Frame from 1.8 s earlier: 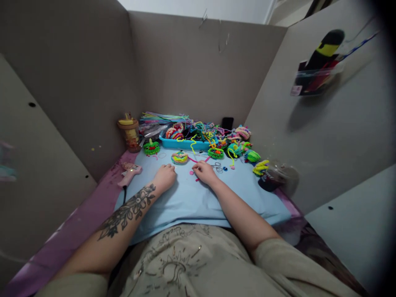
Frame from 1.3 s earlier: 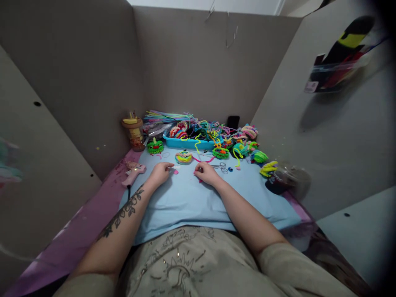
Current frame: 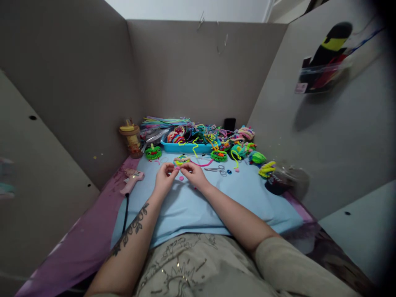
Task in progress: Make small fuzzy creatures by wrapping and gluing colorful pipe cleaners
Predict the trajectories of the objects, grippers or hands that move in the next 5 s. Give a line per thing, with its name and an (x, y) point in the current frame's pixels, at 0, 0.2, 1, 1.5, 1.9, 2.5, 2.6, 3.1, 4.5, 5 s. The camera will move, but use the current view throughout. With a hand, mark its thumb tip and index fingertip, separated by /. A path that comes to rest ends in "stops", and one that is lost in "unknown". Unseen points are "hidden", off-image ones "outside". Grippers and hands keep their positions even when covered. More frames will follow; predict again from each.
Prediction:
small pink disc: (177, 167) (179, 169) (178, 171) (180, 171) (180, 171) (179, 171) (180, 171) (179, 172) (180, 176) (176, 175)
left hand: (178, 168)/(175, 167) (181, 172)/(176, 166) (177, 172)/(177, 173) (179, 172)/(177, 173) (179, 173)/(178, 174) (180, 173)/(175, 172) (179, 172)/(174, 171) (178, 171)/(177, 171) (180, 176)/(181, 180) (177, 174)/(176, 178)
right hand: (181, 169)/(180, 169) (181, 169)/(181, 171) (180, 174)/(179, 177) (182, 174)/(181, 176) (183, 173)/(181, 176) (181, 173)/(180, 176) (181, 173)/(180, 175) (182, 173)/(182, 175) (183, 174)/(181, 178) (184, 169)/(182, 170)

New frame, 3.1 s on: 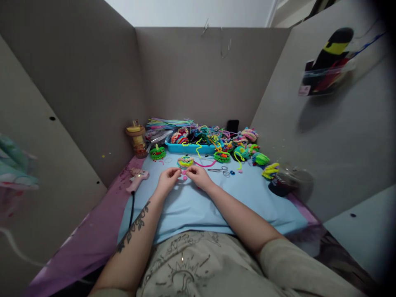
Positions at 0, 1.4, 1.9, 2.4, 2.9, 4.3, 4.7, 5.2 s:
left hand: (183, 171)/(181, 171) (184, 176)/(185, 179) (181, 174)/(180, 178) (172, 169)/(172, 176) (142, 181)/(137, 180) (179, 178)/(177, 177) (176, 179)/(177, 179) (177, 180)/(178, 181)
right hand: (186, 173)/(186, 175) (187, 174)/(185, 177) (188, 170)/(186, 170) (190, 170)/(188, 170) (189, 171)/(187, 173) (209, 159)/(206, 159) (221, 156)/(216, 154) (214, 156)/(213, 155)

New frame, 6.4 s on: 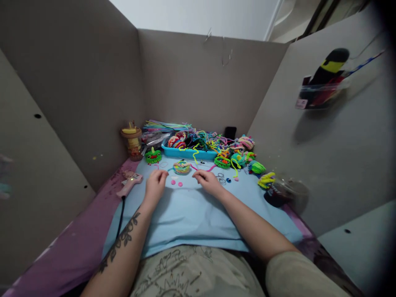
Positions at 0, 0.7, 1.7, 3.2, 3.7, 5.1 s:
short blue pipe cleaner: (170, 170) (158, 164) stops
short teal pipe cleaner piece: hidden hidden (185, 181) (181, 179) (179, 170) (174, 167)
left hand: (165, 173)/(168, 176) (183, 181)/(185, 183) (178, 182)/(179, 184) (176, 182)/(177, 185) (173, 174)/(174, 176) (171, 164)/(172, 165)
right hand: (195, 176)/(193, 177) (189, 177)/(188, 175) (190, 179)/(187, 180) (187, 177)/(186, 178) (186, 169)/(185, 172) (228, 124)/(225, 124)

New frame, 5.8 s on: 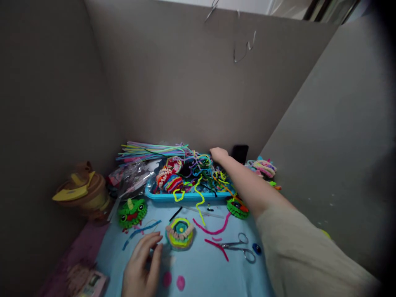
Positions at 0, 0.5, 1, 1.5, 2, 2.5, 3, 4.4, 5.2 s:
short teal pipe cleaner piece: (168, 248) (168, 244) (171, 257) (172, 257) (172, 255) (174, 255) (146, 235) stops
long light blue pipe cleaner: hidden (220, 143) (230, 143) (250, 104) (204, 142) (205, 146) (205, 146) (205, 146) hidden
long mint green pipe cleaner: hidden hidden hidden hidden hidden hidden hidden (204, 148) (183, 155)
left hand: (160, 248)/(162, 239) (164, 252)/(168, 244) (165, 257)/(169, 249) (165, 258)/(170, 250) (164, 260)/(170, 251) (167, 261)/(172, 252) (166, 263)/(171, 254) (168, 262)/(173, 255) (167, 262)/(171, 251)
right hand: (212, 157)/(211, 156) (220, 146)/(221, 147) (228, 132)/(225, 130) (269, 83)/(256, 82) (218, 146)/(220, 147) (208, 157)/(205, 156) (218, 150)/(215, 148) (217, 142)/(218, 146) (206, 156)/(209, 163)

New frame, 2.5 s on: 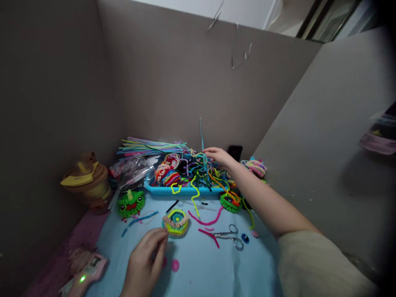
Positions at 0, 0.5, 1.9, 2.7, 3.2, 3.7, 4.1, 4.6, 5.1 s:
short teal pipe cleaner piece: (170, 240) (145, 222) (145, 222) (145, 222) hidden hidden hidden hidden hidden
long mint green pipe cleaner: hidden hidden (202, 146) (182, 149) (160, 246) (141, 264) (145, 295) (173, 271) (171, 280)
orange pipe cleaner: (222, 184) (222, 184) (222, 184) (222, 184) (222, 184) (209, 206) (221, 229) stops
left hand: (165, 243)/(169, 237) (164, 245)/(168, 237) (165, 245)/(170, 238) (165, 243)/(168, 235) (152, 235)/(156, 239) (155, 263)/(157, 257) outside/(164, 284) (145, 290)/(141, 281) (133, 286)/(121, 286)
right hand: (205, 155)/(202, 154) (214, 149)/(212, 147) (213, 141)/(214, 144) (203, 151)/(205, 158) (193, 239)/(190, 236) (210, 210)/(201, 205) (180, 296)/(173, 290) (213, 262)/(208, 260) (212, 282)/(211, 284)

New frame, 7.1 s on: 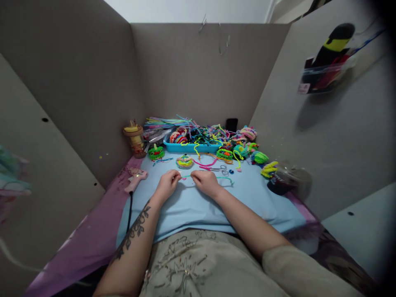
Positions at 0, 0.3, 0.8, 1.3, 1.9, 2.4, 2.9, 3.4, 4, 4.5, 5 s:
left hand: (181, 177)/(181, 179) (182, 177)/(182, 179) (186, 180)/(185, 183) (185, 176)/(184, 174) (188, 175)/(186, 170) (189, 177)/(188, 170) (188, 171)/(187, 173) (190, 173)/(187, 174) (190, 173)/(188, 173) (190, 177)/(191, 177) (188, 175)/(189, 178)

